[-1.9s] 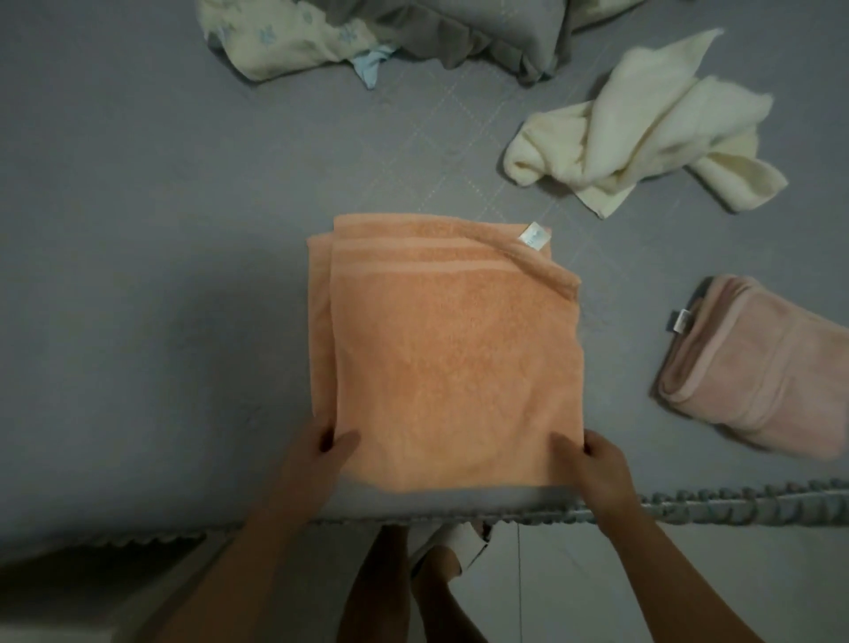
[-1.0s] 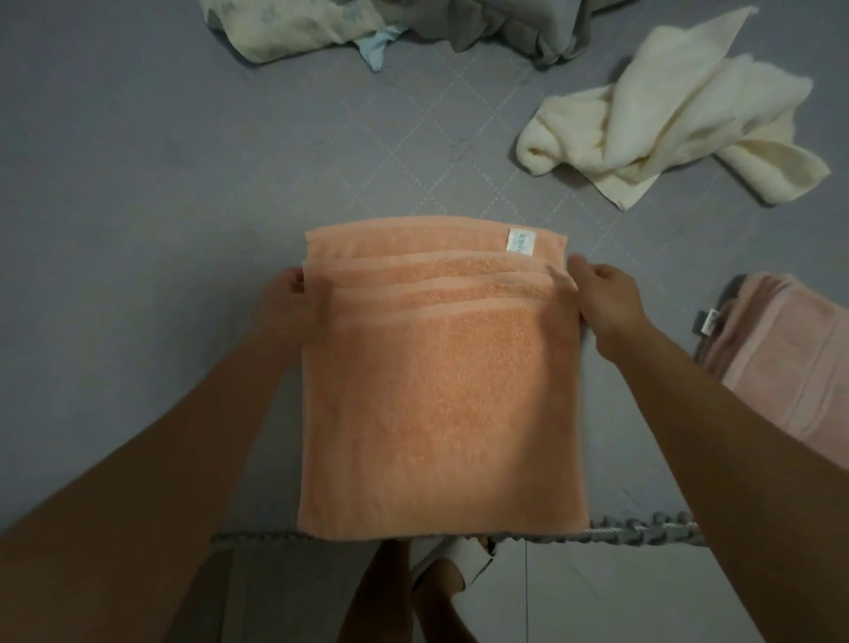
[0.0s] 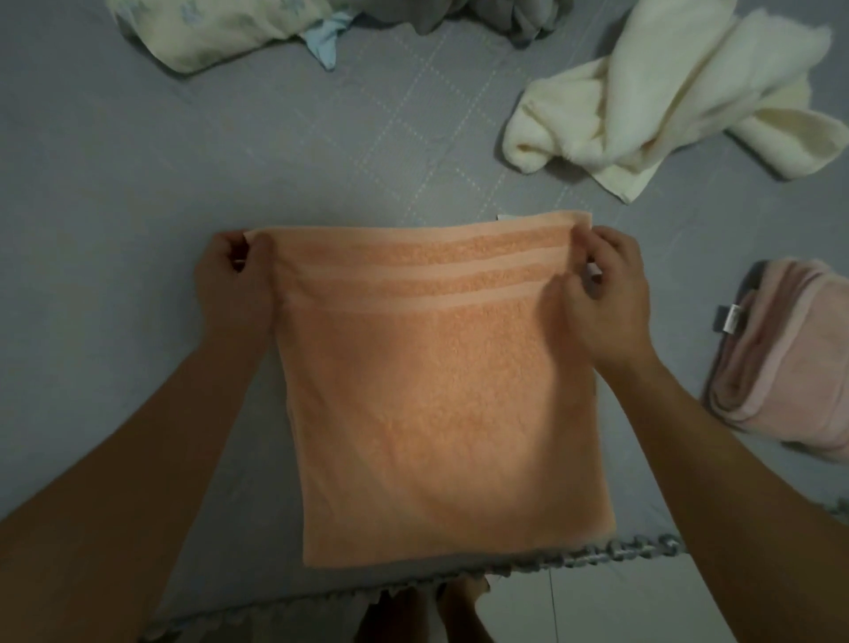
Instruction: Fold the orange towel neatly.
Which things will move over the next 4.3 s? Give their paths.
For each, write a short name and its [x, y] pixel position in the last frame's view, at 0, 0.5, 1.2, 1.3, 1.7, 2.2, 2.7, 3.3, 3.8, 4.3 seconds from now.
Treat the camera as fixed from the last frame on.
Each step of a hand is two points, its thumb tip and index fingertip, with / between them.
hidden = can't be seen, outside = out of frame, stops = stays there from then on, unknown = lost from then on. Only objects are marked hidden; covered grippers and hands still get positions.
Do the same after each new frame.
orange towel: [442, 388] [439, 402] [448, 416] [448, 419] [453, 430] [448, 398] [437, 334] [435, 331] [433, 343] [440, 338]
left hand: [261, 237]/[261, 240] [408, 408]/[391, 349] [336, 554]/[319, 535] [316, 561]/[314, 567] [327, 573]/[336, 592] [259, 434]/[266, 405] [292, 274]/[290, 286] [279, 317]/[272, 352] [284, 319]/[267, 307] [374, 330]/[344, 282]
right hand: [572, 271]/[584, 225] [446, 413]/[465, 348] [585, 532]/[593, 546] [606, 527]/[610, 552] [605, 551]/[604, 561] [647, 354]/[648, 368] [562, 248]/[567, 257] [576, 266]/[583, 267] [573, 290]/[600, 266] [521, 315]/[543, 261]

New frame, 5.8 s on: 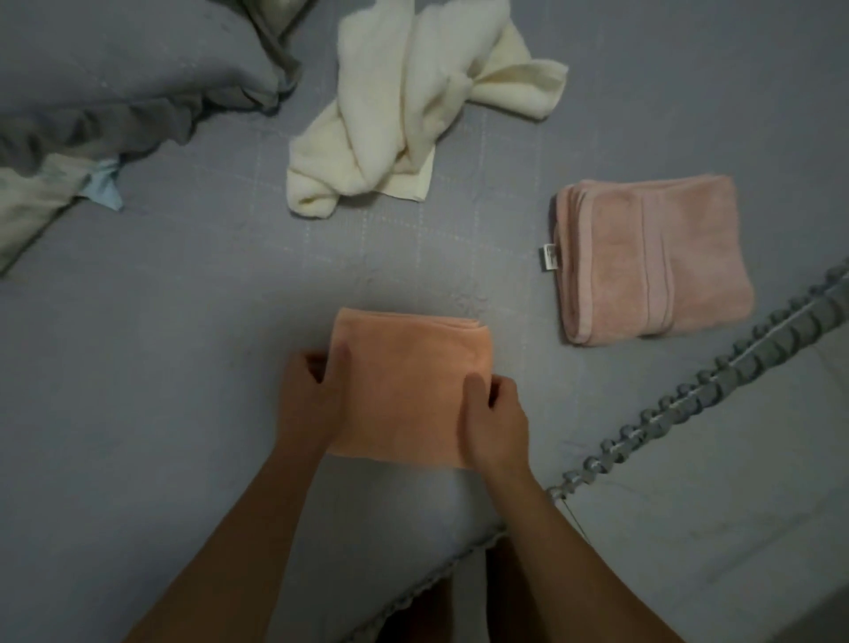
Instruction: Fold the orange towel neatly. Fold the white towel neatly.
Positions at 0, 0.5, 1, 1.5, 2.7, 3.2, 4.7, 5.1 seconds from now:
orange towel: [409, 388] [497, 335] [655, 259] [629, 267] [660, 236] stops
white towel: [405, 99] [405, 99] [405, 99] [405, 99] [422, 307] [318, 366] [330, 328] [378, 373]
left hand: [341, 347]/[330, 362] [423, 320]/[423, 335] [633, 245]/[594, 201] [641, 254]/[627, 214] [329, 315]/[319, 326] [271, 468]/[259, 476] [114, 615]/[122, 590] [276, 513]/[272, 500]
right hand: [474, 374]/[475, 387] [602, 301]/[601, 336] [737, 242]/[777, 184] [660, 245]/[680, 191] [502, 329]/[491, 324] [490, 402]/[468, 378] [551, 315]/[540, 322] [515, 358]/[515, 356]

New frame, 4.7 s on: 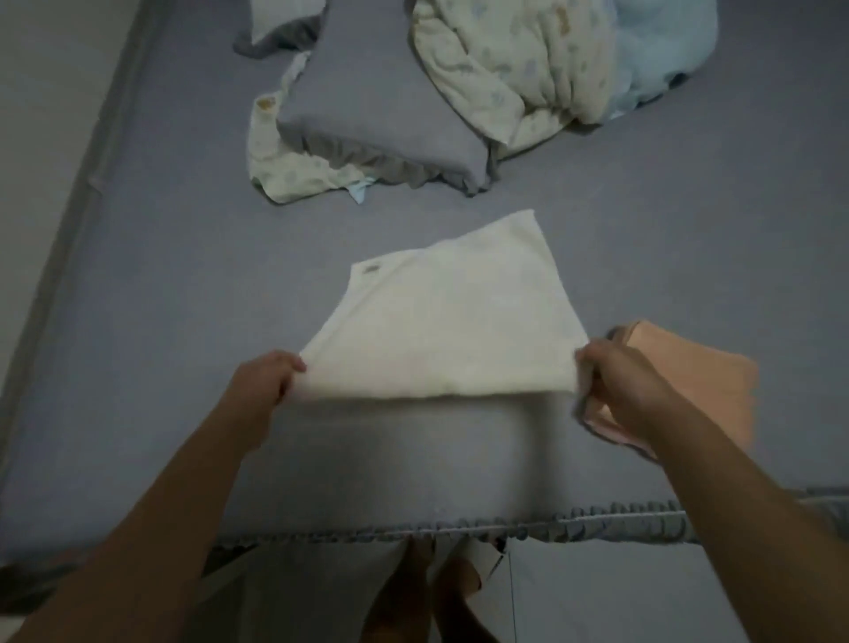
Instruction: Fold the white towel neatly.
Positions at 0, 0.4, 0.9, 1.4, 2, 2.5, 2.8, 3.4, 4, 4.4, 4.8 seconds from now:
white towel: [451, 318] [442, 373] [442, 377] [435, 371] [437, 368] [432, 362] [434, 347] [445, 408] stops
left hand: [286, 385]/[304, 372] [343, 414]/[343, 407] [353, 291]/[346, 282] [355, 283]/[353, 287] [359, 282]/[357, 283] [342, 373]/[334, 380] [347, 424]/[343, 436] [370, 468]/[361, 435] [377, 368]/[354, 340] [382, 329]/[370, 303] [368, 299]/[360, 300]
right hand: [578, 365]/[571, 362] [541, 408]/[541, 409] [519, 287]/[531, 288] [529, 306]/[526, 301] [532, 288]/[530, 281] [529, 386]/[531, 397] [531, 433]/[542, 454] [497, 464]/[512, 419] [491, 361]/[513, 327] [494, 319]/[505, 290] [515, 303]/[519, 296]

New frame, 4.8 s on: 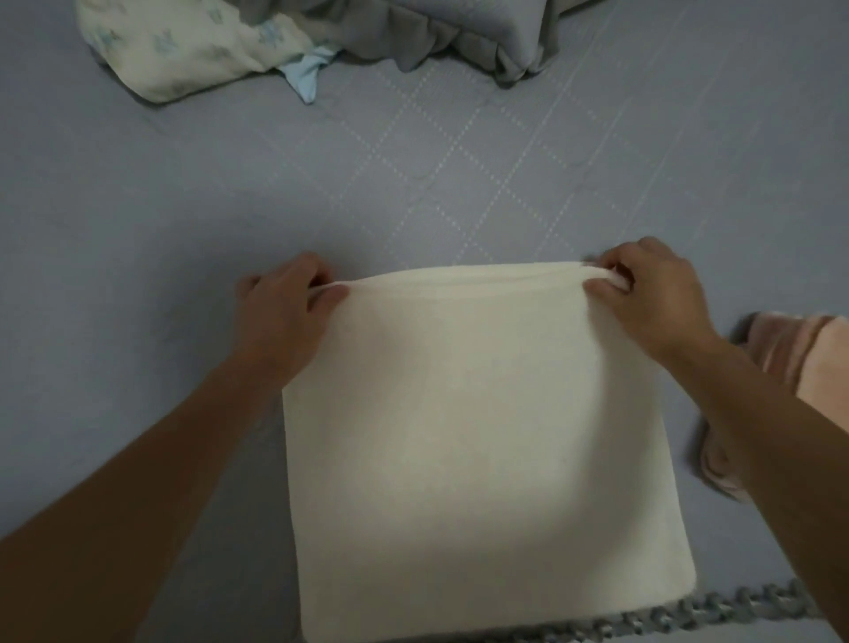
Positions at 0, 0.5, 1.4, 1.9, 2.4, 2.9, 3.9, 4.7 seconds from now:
white towel: [484, 451] [485, 421] [474, 420] [479, 446] [480, 404] [475, 384] [458, 419] [501, 580]
left hand: [340, 283]/[325, 286] [333, 254]/[323, 256] [379, 556]/[370, 492] outside/[325, 615] [268, 361]/[276, 352] [432, 382]/[436, 321] [356, 436]/[346, 425] outside
right hand: [594, 280]/[599, 268] [622, 240]/[626, 236] [556, 539]/[561, 468] [672, 593]/[659, 581] [677, 309]/[663, 301] [447, 390]/[447, 331] [593, 362]/[615, 359] outside

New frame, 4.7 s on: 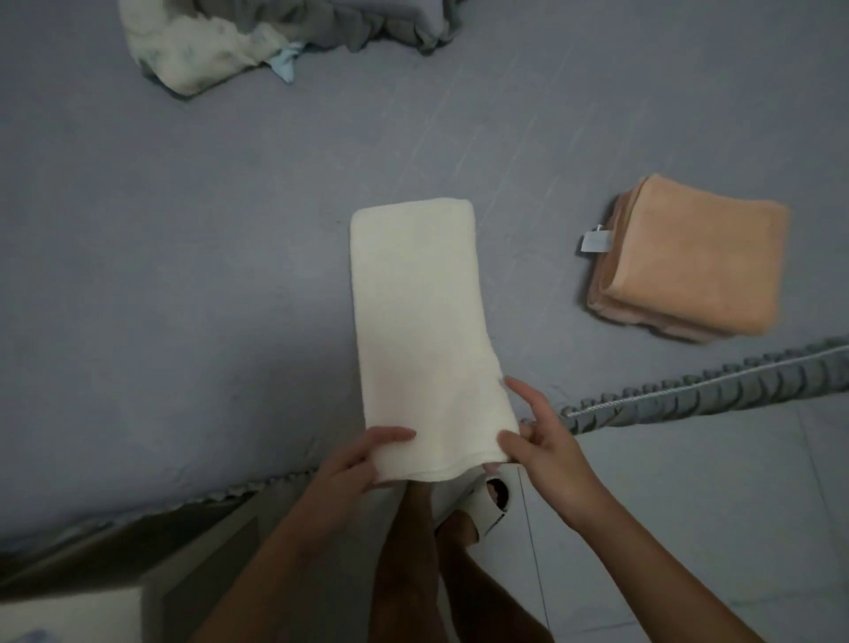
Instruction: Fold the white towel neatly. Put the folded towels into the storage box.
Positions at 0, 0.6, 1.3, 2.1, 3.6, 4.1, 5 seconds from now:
orange towel: [696, 257] [696, 257] [696, 257] [696, 257] outside outside hidden
white towel: [424, 342] [416, 261] [416, 257] [438, 288] outside hidden hidden
left hand: [378, 476]/[413, 433] [368, 242]/[352, 224] [407, 252]/[408, 221] [384, 263]/[383, 285] outside unknown
right hand: [502, 441]/[498, 388] [458, 222]/[469, 239] [416, 250]/[423, 212] [488, 256]/[484, 270] outside unknown

